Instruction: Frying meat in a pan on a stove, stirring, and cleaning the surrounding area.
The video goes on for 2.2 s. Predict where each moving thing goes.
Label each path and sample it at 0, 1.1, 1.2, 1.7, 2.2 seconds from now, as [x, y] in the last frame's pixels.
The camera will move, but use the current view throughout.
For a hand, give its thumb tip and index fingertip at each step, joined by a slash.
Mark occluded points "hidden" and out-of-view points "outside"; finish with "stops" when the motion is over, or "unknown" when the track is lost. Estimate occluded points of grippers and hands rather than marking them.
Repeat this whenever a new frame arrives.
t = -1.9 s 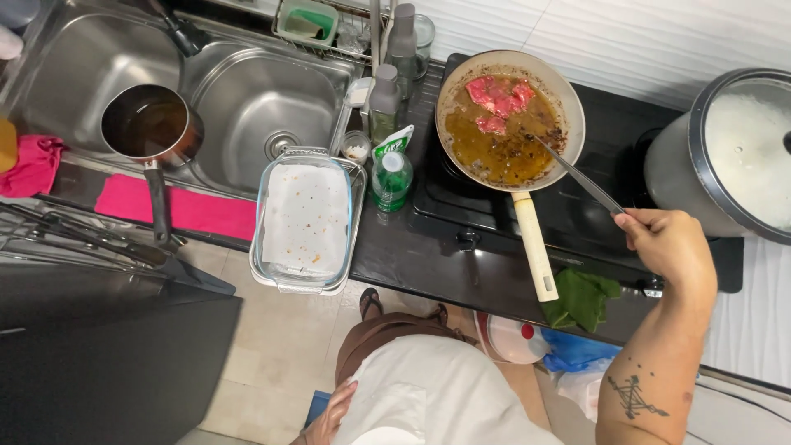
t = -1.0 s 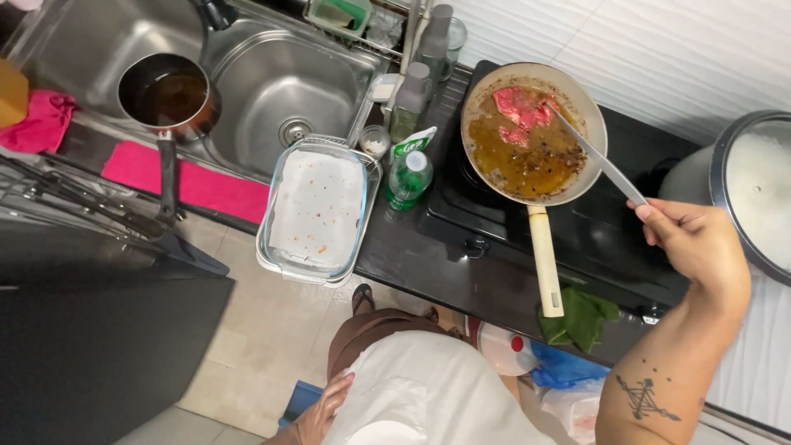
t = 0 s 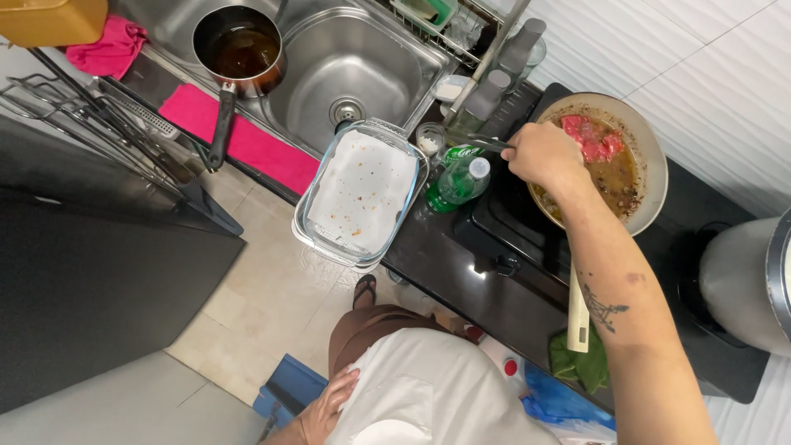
metal tongs: [476, 141] [497, 139] [500, 139] [410, 211] [407, 210]
right hand: [507, 151]/[514, 161] [520, 155]/[527, 159] [527, 156]/[537, 169] [447, 232]/[449, 236] [442, 233]/[441, 226]

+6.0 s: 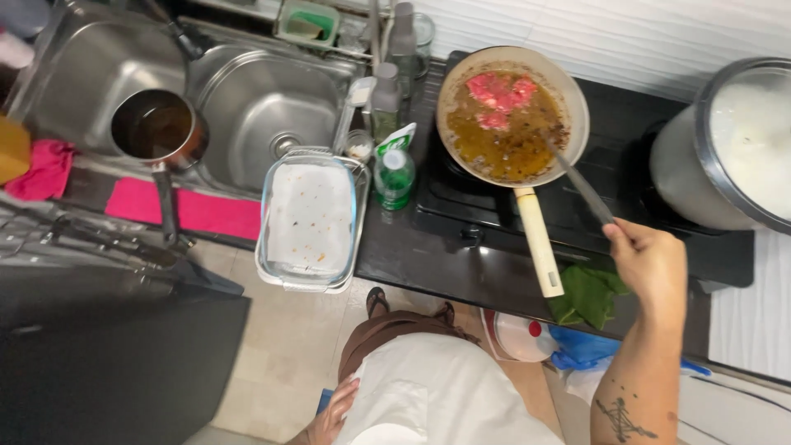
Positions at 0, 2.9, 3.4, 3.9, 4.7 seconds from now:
metal tongs: [585, 189] [608, 161] [582, 153] [575, 183] [340, 229]
right hand: [607, 228]/[610, 225] [661, 156]/[662, 165] [626, 183]/[621, 190] [605, 229]/[596, 229] [380, 253]/[387, 251]

